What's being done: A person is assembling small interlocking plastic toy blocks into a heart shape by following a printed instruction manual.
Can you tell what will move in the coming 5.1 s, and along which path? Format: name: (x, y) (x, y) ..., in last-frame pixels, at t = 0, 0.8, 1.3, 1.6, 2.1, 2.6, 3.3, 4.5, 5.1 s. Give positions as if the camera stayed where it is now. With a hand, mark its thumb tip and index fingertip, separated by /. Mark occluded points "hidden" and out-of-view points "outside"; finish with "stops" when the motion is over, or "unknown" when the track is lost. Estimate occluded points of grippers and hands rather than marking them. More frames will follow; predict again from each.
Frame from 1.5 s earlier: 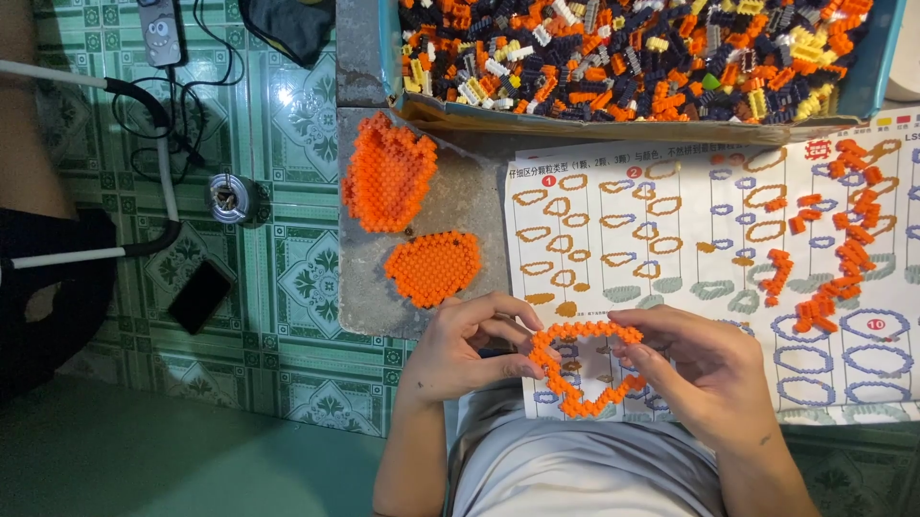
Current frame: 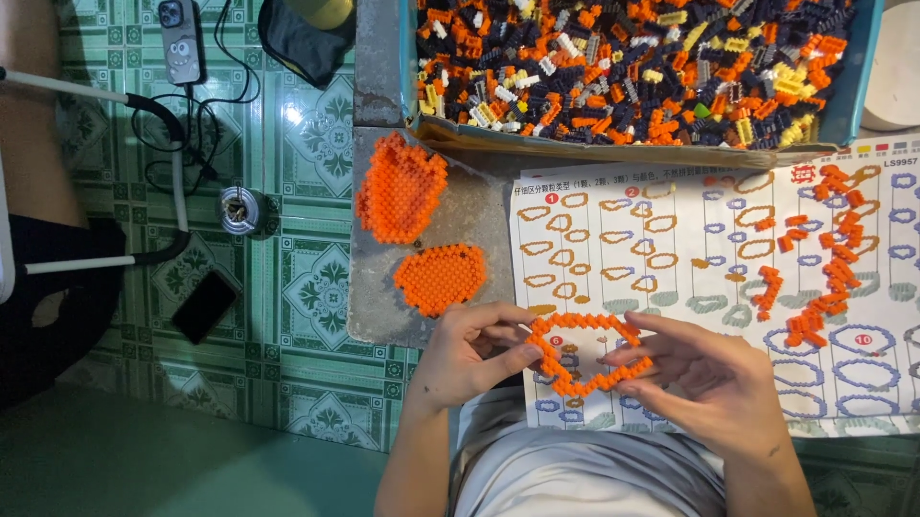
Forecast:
open ring of orange blocks: (589, 353) (588, 355) (584, 359) (585, 361) (586, 362) (588, 359) (594, 359) (585, 386) (582, 387)
left hand: (533, 359)/(533, 326) (533, 361)/(533, 328) (536, 364)/(543, 312) (537, 363)/(542, 318) (538, 367)/(542, 323) (533, 366)/(541, 322) (543, 367)/(541, 326) (527, 400)/(528, 356) (522, 400)/(525, 359)
right hand: (628, 398)/(631, 317) (628, 397)/(631, 315) (630, 401)/(628, 317) (633, 404)/(628, 318) (633, 403)/(626, 318) (628, 394)/(623, 312) (632, 395)/(629, 311) (635, 414)/(622, 346) (632, 413)/(619, 343)

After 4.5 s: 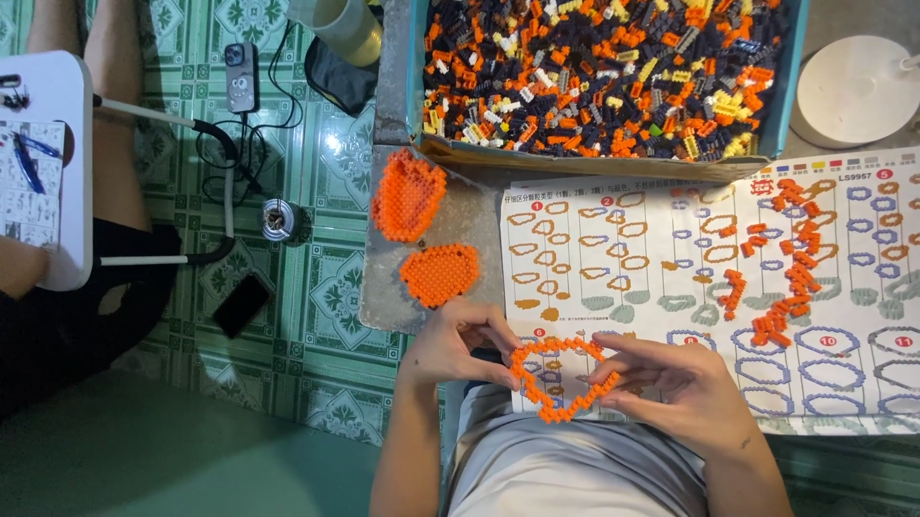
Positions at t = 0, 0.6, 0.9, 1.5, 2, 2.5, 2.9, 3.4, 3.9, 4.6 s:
right hand: (611, 407)/(599, 342) (608, 406)/(598, 340) (608, 408)/(597, 341) (606, 411)/(594, 344) (608, 411)/(598, 343) (613, 414)/(603, 344) (613, 413)/(603, 344) (613, 412)/(604, 341) (611, 414)/(608, 352) (609, 415)/(607, 380)

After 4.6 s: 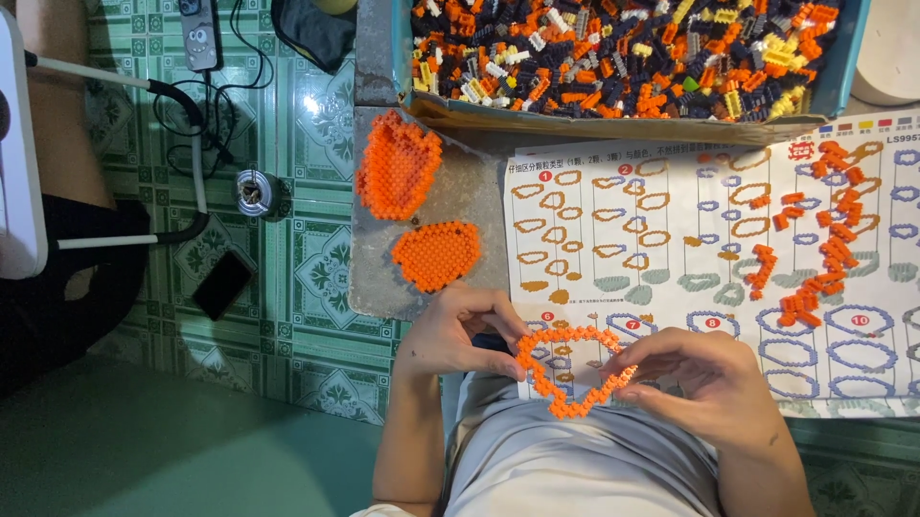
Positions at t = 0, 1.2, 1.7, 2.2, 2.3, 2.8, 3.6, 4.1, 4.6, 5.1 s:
open ring of orange blocks: (574, 371) (662, 282) (664, 288) (661, 286) (662, 286) (660, 286) (665, 284) (648, 308) (612, 332) (591, 326)
flat solid orange block piece: (436, 254) (436, 254) (436, 254) (433, 244) (435, 247) (445, 261) (458, 256) stops
left hand: (517, 380)/(518, 336) (432, 322)/(431, 322) (487, 308)/(487, 300) (453, 280)/(430, 257) (453, 282)/(427, 258) (451, 299)/(426, 266) (457, 293)/(435, 259) (450, 291)/(432, 267) (564, 370)/(569, 315) (547, 352)/(549, 288)
right hand: (627, 400)/(625, 364) (685, 334)/(694, 305) (691, 347)/(694, 319) (685, 346)/(688, 320) (685, 346)/(689, 321) (685, 349)/(687, 316) (681, 335)/(687, 313) (678, 356)/(681, 330) (661, 366)/(653, 343) (645, 353)/(634, 332)

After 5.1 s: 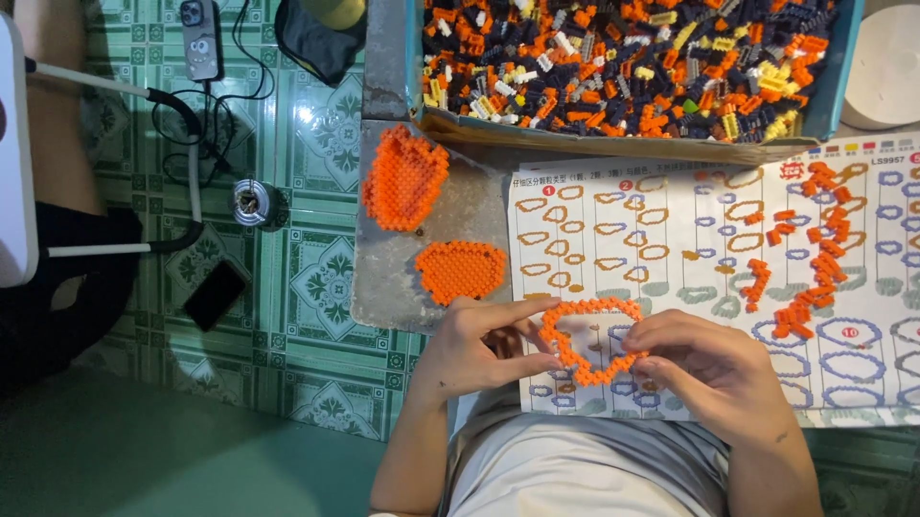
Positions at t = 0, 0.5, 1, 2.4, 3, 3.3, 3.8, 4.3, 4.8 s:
left hand: (551, 367)/(552, 304) (540, 356)/(549, 306) (539, 361)/(550, 310) (539, 362)/(553, 309) (540, 362)/(551, 312) (540, 362)/(551, 312) (539, 366)/(550, 314) (541, 374)/(549, 322) (541, 373)/(548, 325)
right hand: (644, 367)/(634, 346) (641, 367)/(635, 347) (639, 372)/(634, 353) (637, 387)/(632, 307) (635, 387)/(629, 309) (635, 389)/(629, 310) (635, 387)/(631, 310) (643, 385)/(643, 315) (643, 387)/(644, 313)

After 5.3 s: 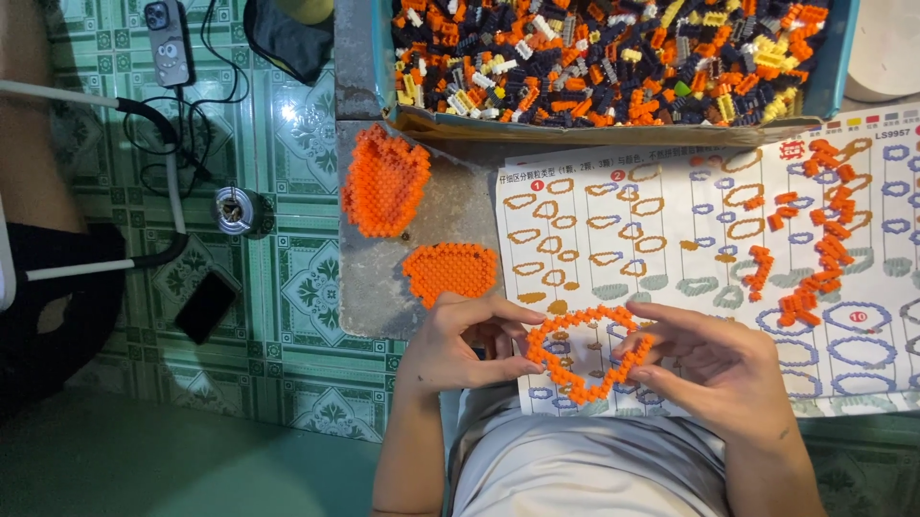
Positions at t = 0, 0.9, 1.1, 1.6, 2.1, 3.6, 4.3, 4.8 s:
open ring of orange blocks: (588, 352) (585, 355) (603, 366) (649, 372) (647, 371) (543, 376) (551, 346) (530, 360)
left hand: (534, 374)/(536, 323) (575, 393)/(584, 326) (620, 367)/(628, 344) (675, 378)/(675, 352) (682, 372)/(682, 346) (560, 366)/(558, 349) (539, 411)/(553, 350) (546, 418)/(543, 376)
right hand: (638, 381)/(635, 309) (632, 366)/(634, 332) (644, 366)/(645, 341) (681, 356)/(681, 336) (681, 348)/(684, 326) (607, 405)/(599, 390) (616, 378)/(609, 361) (596, 376)/(590, 350)

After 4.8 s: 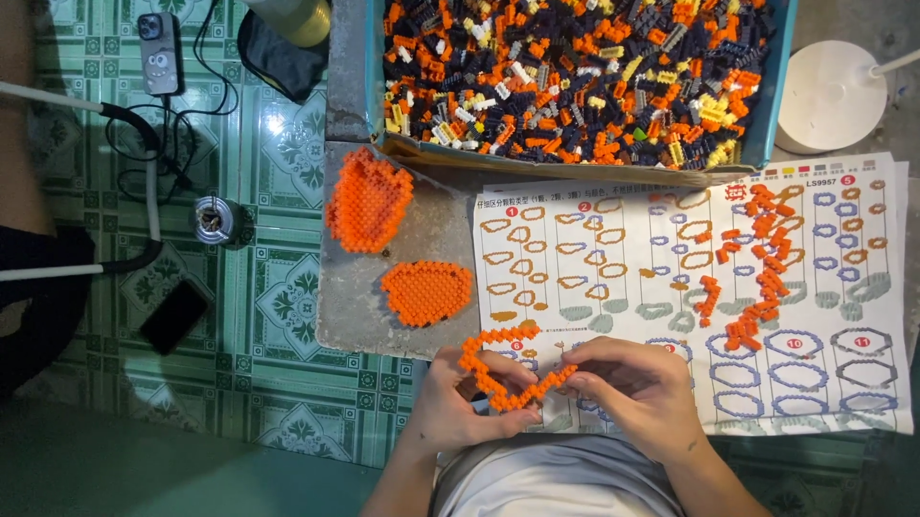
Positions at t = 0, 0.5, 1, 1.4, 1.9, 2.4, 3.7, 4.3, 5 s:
open ring of orange blocks: (515, 368) (509, 375) (498, 388) (506, 381) (510, 375) (510, 371) (513, 358) stops
left hand: (529, 422)/(527, 382) (521, 435)/(520, 388) (492, 454)/(507, 402) (499, 441)/(512, 393) (502, 438)/(514, 390) (498, 434)/(511, 386) (513, 407)/(514, 379) (520, 394)/(511, 377) (527, 390)/(521, 374)
right hand: (575, 384)/(570, 360) (570, 393)/(565, 366) (557, 406)/(554, 376) (562, 401)/(560, 366) (567, 399)/(569, 363) (565, 396)/(568, 361) (557, 397)/(561, 368) (558, 396)/(560, 367) (560, 388)/(560, 368)

